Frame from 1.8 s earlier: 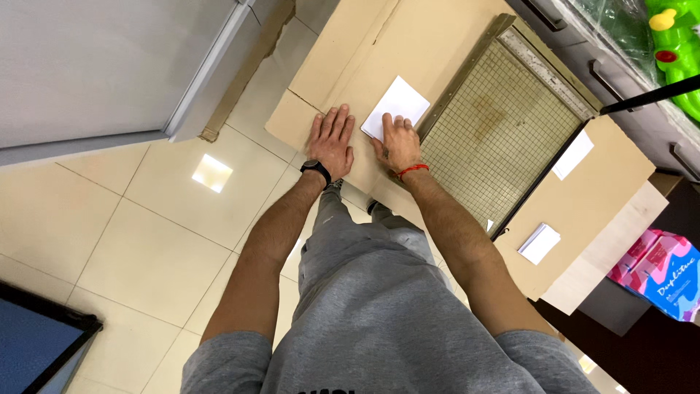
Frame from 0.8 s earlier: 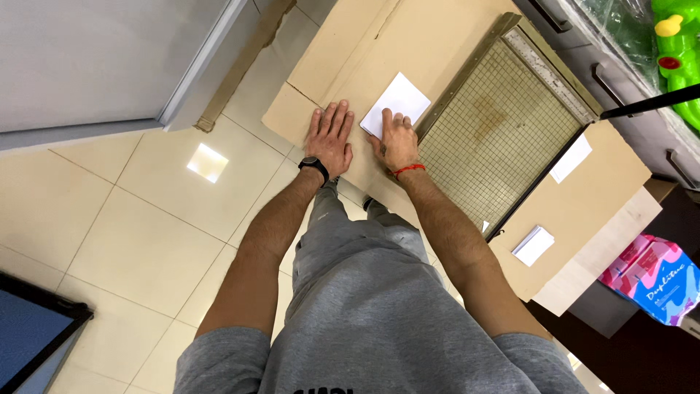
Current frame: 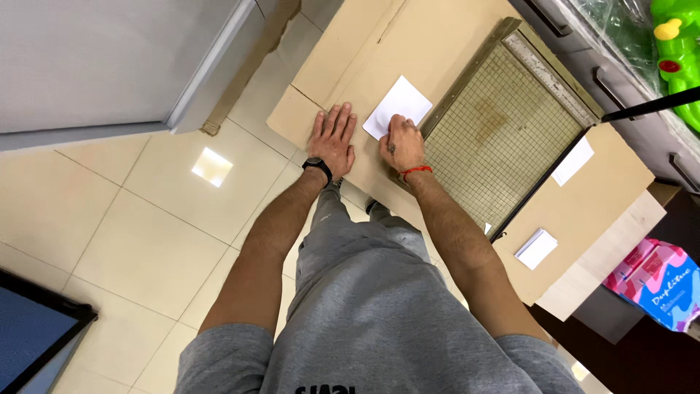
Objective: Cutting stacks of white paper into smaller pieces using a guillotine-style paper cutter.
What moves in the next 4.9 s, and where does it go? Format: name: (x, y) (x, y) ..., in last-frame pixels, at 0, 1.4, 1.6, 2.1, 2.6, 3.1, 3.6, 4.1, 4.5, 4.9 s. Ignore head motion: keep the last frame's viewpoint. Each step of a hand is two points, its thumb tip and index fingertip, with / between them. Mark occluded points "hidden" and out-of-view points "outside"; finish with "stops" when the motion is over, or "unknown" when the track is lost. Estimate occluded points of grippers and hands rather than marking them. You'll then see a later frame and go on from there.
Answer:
small batch of white sheets: (389, 116) (454, 188) (457, 190) (480, 216) (487, 207) (537, 167) (569, 154) stops
left hand: (353, 148)/(356, 114) (441, 177)/(450, 175) (442, 181)/(451, 179) (456, 205)/(462, 205) (472, 208)/(481, 212) (524, 170)/(532, 160) (552, 155)/(562, 136) (564, 158)/(568, 138) stops
right hand: (388, 136)/(391, 128) (466, 201)/(469, 194) (468, 201)/(470, 194) (501, 241)/(503, 229) (508, 232)/(506, 226) (544, 189)/(542, 186) (564, 173)/(563, 174) (555, 167)/(548, 174) stops

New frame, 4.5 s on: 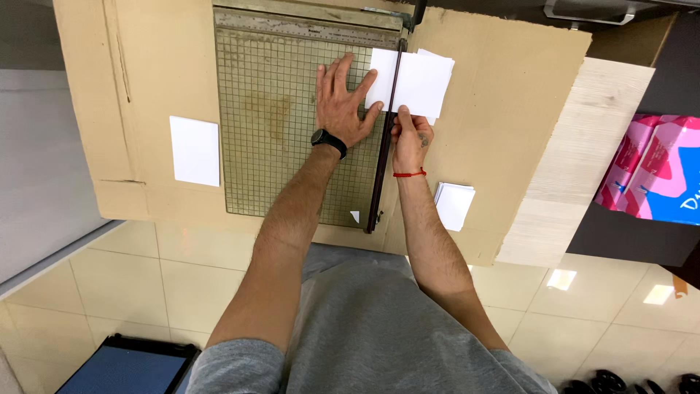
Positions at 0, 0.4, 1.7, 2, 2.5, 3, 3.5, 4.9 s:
black paper cutter blade arm: (420, 11) (420, 11) (420, 11) (420, 11) (420, 11) (420, 11) (420, 11) outside
left hand: (382, 100)/(376, 71) (382, 101)/(376, 72) (369, 102)/(369, 72) (372, 97)/(369, 68) (375, 98)/(385, 70) (389, 100)/(400, 70) stops
right hand: (403, 105)/(402, 117) (404, 105)/(402, 117) (401, 104)/(399, 118) (399, 103)/(398, 116) (381, 129)/(388, 123) (356, 148)/(325, 137) (362, 154)/(333, 130) unknown

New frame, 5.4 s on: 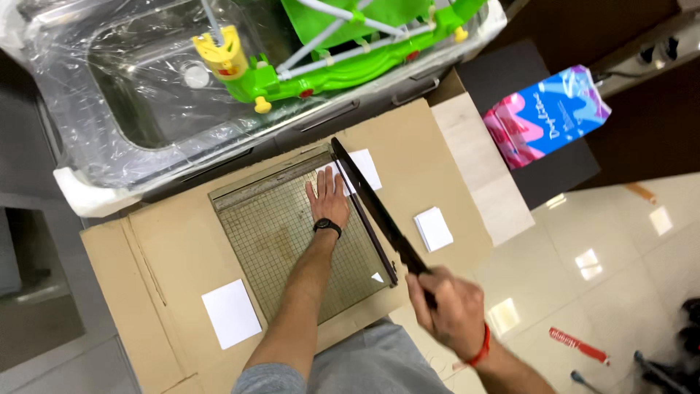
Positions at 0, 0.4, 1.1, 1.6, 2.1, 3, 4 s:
black paper cutter blade arm: (381, 217) (375, 214) (369, 219) (404, 198) (331, 41) (332, 88) (332, 88)
right hand: (407, 280)/(421, 284) (408, 311)/(410, 277) (407, 299)/(405, 274) (435, 243)/(460, 238) outside (360, 173)/(362, 170) (403, 252)/(405, 254)

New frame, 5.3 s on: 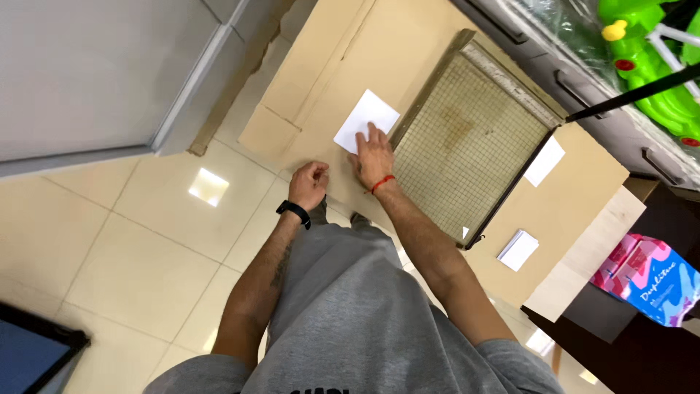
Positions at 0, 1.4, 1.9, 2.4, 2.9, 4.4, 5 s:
left hand: (327, 173)/(328, 167) (325, 174)/(326, 168) (326, 174)/(327, 168) (325, 173)/(326, 167) (325, 172)/(326, 167) (412, 185)/(419, 182) (409, 189)/(424, 180)
right hand: (352, 154)/(358, 137) (346, 149)/(357, 115) (355, 142)/(358, 117) (344, 149)/(355, 116) (348, 145)/(358, 116) (447, 204)/(455, 197) (452, 214)/(453, 206)

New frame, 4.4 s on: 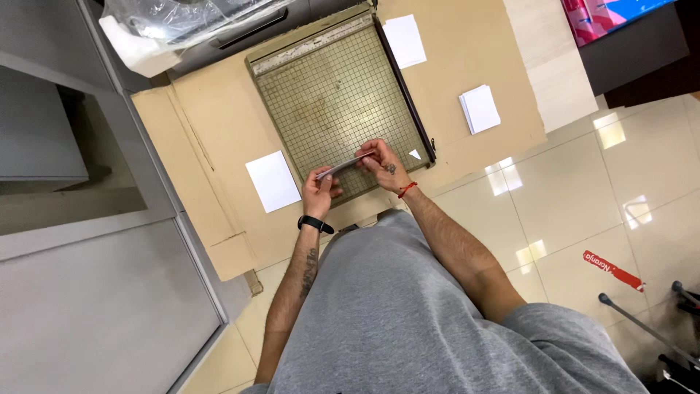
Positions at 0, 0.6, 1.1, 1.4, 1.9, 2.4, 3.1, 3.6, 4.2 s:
small batch of white sheets: (345, 165) (351, 168) (377, 153) (388, 140) (395, 95) (389, 50) stops
left hand: (329, 175)/(331, 167) (325, 183)/(329, 164) (362, 175)/(369, 168) (380, 158)/(390, 149) (387, 116)/(380, 105) (377, 68)/(364, 49) (388, 57)/(370, 43) (385, 57)/(369, 43) (381, 63)/(375, 45)
right hand: (363, 157)/(360, 146) (373, 158)/(365, 154) (412, 146)/(397, 144) (441, 120)/(436, 113) (416, 90)/(416, 94) (409, 48)/(409, 51) (404, 50)/(407, 53) (403, 51)/(408, 55) (452, 16)/(450, 16)

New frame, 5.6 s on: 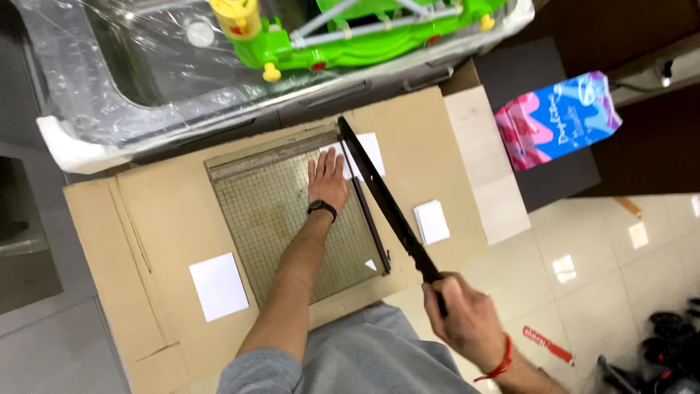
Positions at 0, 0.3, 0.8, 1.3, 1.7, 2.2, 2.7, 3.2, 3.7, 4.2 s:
black paper cutter blade arm: (385, 202) (377, 204) (374, 207) (414, 113) outside outside (337, 41) stops
loose pile of cut white paper: (371, 152) (371, 152) (371, 152) (371, 152) (371, 152) (371, 152) (371, 152) (371, 152) (369, 151) (370, 173)
left hand: (344, 176)/(341, 152) (344, 178)/(344, 154) (341, 177)/(342, 156) (344, 171)/(344, 150) (343, 168)/(341, 146) (338, 170)/(331, 150) (328, 173)/(322, 153) (340, 168)/(331, 150) (365, 159)/(364, 128) (377, 184)/(361, 148)
right hand: (422, 286)/(432, 284) (407, 298)/(410, 267) (406, 300)/(408, 271) (414, 107)/(457, 100) outside outside (354, 161)/(354, 160) (375, 163)/(384, 163) (414, 242)/(414, 237) (437, 247)/(437, 246)

